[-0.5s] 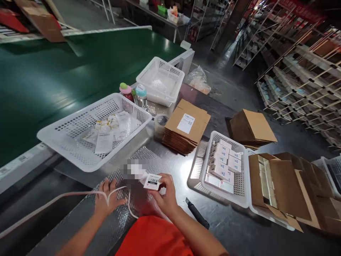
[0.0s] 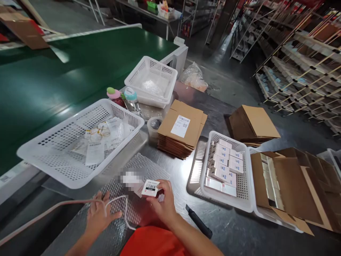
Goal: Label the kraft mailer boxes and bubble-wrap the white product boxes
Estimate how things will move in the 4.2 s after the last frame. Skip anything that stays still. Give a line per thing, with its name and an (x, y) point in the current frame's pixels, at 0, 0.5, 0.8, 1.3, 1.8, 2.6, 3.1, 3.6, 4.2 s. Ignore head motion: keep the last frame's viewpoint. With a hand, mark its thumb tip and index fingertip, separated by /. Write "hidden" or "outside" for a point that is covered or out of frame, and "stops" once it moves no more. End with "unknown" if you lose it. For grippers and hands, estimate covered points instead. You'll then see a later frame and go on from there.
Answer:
small white product box with barcode: (151, 188) (152, 188) (135, 196) (125, 183) (129, 189) (128, 191) (132, 189) stops
long white product box: (134, 183) (134, 183) (134, 183) (134, 183) (134, 183) (134, 183) (134, 183) (130, 178) (132, 176)
clear bubble wrap sheet: (131, 193) (131, 193) (131, 193) (131, 193) (131, 193) (133, 190) (130, 189) (132, 186) (130, 186)
left hand: (116, 210)/(116, 192) (117, 208)/(111, 190) (117, 209)/(107, 190) (117, 209)/(106, 188) (122, 197)/(121, 196) (121, 202)/(119, 190) (124, 194)/(129, 188) (126, 192)/(133, 184) (125, 192)/(132, 187)
right hand: (148, 198)/(155, 189) (149, 196)/(154, 188) (132, 200)/(135, 187) (118, 193)/(116, 185) (127, 197)/(131, 182) (155, 167)/(157, 162) (140, 179)/(139, 181) unknown

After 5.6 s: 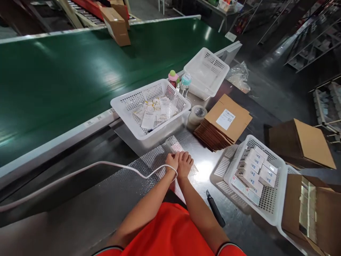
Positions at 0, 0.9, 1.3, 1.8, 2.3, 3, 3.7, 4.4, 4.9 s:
small white product box with barcode: hidden (168, 158) (188, 153) (191, 152) (195, 153) (173, 161) (181, 156) (181, 160) (181, 160)
long white product box: (178, 151) (167, 157) (188, 153) (187, 151) (189, 154) (174, 158) (182, 154) (184, 157) (184, 157)
clear bubble wrap sheet: (174, 158) (167, 160) (180, 159) (183, 155) (186, 157) (173, 163) (178, 159) stops
black utility knife: (215, 209) (215, 209) (215, 209) (215, 209) (215, 209) (215, 209) (215, 209) (209, 202) (162, 157)
right hand: (180, 159)/(180, 152) (165, 166)/(173, 155) (185, 158)/(191, 149) (188, 158)/(191, 151) (193, 158)/(197, 150) (174, 169)/(174, 162) (175, 163)/(179, 154) (205, 201)/(203, 196) (163, 159)/(164, 160)

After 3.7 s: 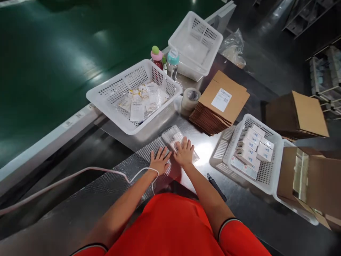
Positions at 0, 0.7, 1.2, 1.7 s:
black utility knife: (216, 188) (214, 186) (158, 148) (230, 199)
left hand: (168, 164)/(171, 152) (160, 157)/(161, 147) (152, 154)/(155, 146) (153, 154)/(153, 146)
right hand: (174, 152)/(177, 142) (207, 183)/(205, 178) (161, 150)/(162, 150) (226, 201)/(225, 198)

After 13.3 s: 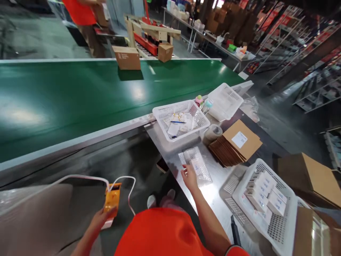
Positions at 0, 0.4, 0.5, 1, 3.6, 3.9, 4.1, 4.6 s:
long white product box: (200, 165) (200, 165) (200, 165) hidden (195, 170) (195, 172) stops
yellow tape dispenser: hidden (105, 153) (114, 139) (206, 165) (223, 218) (223, 218) (224, 214) (216, 216)
right hand: (182, 169)/(181, 166) (197, 166)/(196, 164) (196, 164)/(194, 162) (205, 173)/(200, 170) unknown

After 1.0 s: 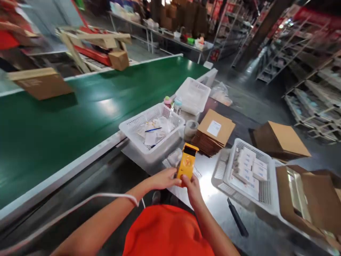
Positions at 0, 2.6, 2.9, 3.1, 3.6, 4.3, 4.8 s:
clear bubble wrap sheet: (180, 161) (181, 170) (181, 173) (181, 174) (181, 174) (182, 173) (183, 171)
yellow tape dispenser: (187, 164) (218, 205) (218, 205) (219, 201) (211, 207) (183, 183) (184, 182)
left hand: (180, 181)/(182, 173) (182, 168)/(184, 166) (180, 176)/(184, 173) (180, 179)/(183, 178) (176, 180)/(180, 179) (177, 176)/(177, 170) (177, 176)/(175, 169)

